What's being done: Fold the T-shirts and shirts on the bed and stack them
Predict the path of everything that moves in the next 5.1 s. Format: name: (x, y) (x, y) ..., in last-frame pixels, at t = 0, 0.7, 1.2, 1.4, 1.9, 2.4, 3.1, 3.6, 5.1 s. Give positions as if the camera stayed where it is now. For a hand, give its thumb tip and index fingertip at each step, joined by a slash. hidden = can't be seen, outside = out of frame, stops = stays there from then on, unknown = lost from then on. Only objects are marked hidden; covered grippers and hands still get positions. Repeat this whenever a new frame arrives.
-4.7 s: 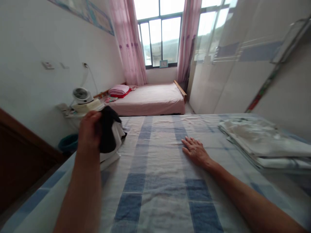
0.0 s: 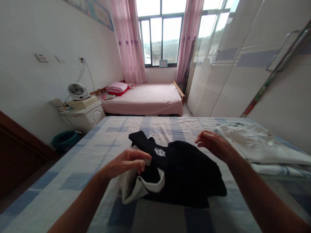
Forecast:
black polo shirt with white collar: (175, 172) (171, 170) (175, 162) (175, 162) (174, 160) (171, 155) (177, 136) (175, 171) (172, 178)
left hand: (145, 160)/(150, 154) (130, 137)/(133, 134) (130, 135)/(128, 130) (123, 134)/(119, 129) (146, 141)/(146, 132) (132, 133)/(133, 135) (127, 129)/(131, 131) (129, 143)/(128, 144) (140, 139)/(138, 141)
right hand: (203, 136)/(199, 140) (196, 144)/(195, 146) (203, 133)/(202, 129) (203, 139)/(203, 134) (195, 141)/(195, 140) (199, 128)/(200, 129) (225, 156)/(210, 150) (210, 143)/(211, 140) (182, 150)/(184, 153)

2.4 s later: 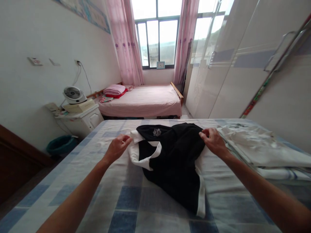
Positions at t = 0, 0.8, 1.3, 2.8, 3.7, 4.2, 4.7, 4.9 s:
black polo shirt with white collar: (173, 161) (179, 141) (177, 177) (174, 185) (176, 168) (178, 168) (173, 168) (173, 168)
left hand: (131, 138)/(131, 140) (125, 136)/(129, 137) (128, 149)/(127, 150) (139, 144)/(137, 146) (131, 144)/(128, 144) (139, 164)/(137, 146) (114, 159)/(111, 151) (130, 143)/(128, 137)
right hand: (200, 131)/(202, 131) (234, 167)/(216, 159) (213, 146)/(213, 143) (184, 155)/(186, 159) (204, 139)/(206, 138) (214, 150)/(216, 151) (226, 157)/(225, 158) (210, 140)/(209, 143)

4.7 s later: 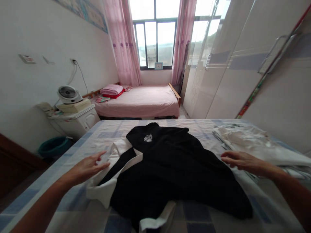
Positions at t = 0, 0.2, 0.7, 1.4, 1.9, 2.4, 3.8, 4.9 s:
left hand: (110, 161)/(106, 152) (126, 144)/(125, 138) (143, 138)/(143, 132) (143, 138)/(143, 132) (143, 138)/(144, 132) (143, 138)/(144, 132) (148, 126)/(146, 128) (161, 135)/(161, 130)
right hand: (222, 157)/(221, 159) (207, 141)/(206, 143) (191, 138)/(192, 138) (192, 136)/(192, 136) (195, 136)/(195, 133) (186, 128)/(184, 128) (191, 126)/(190, 130) (190, 131)/(190, 133)

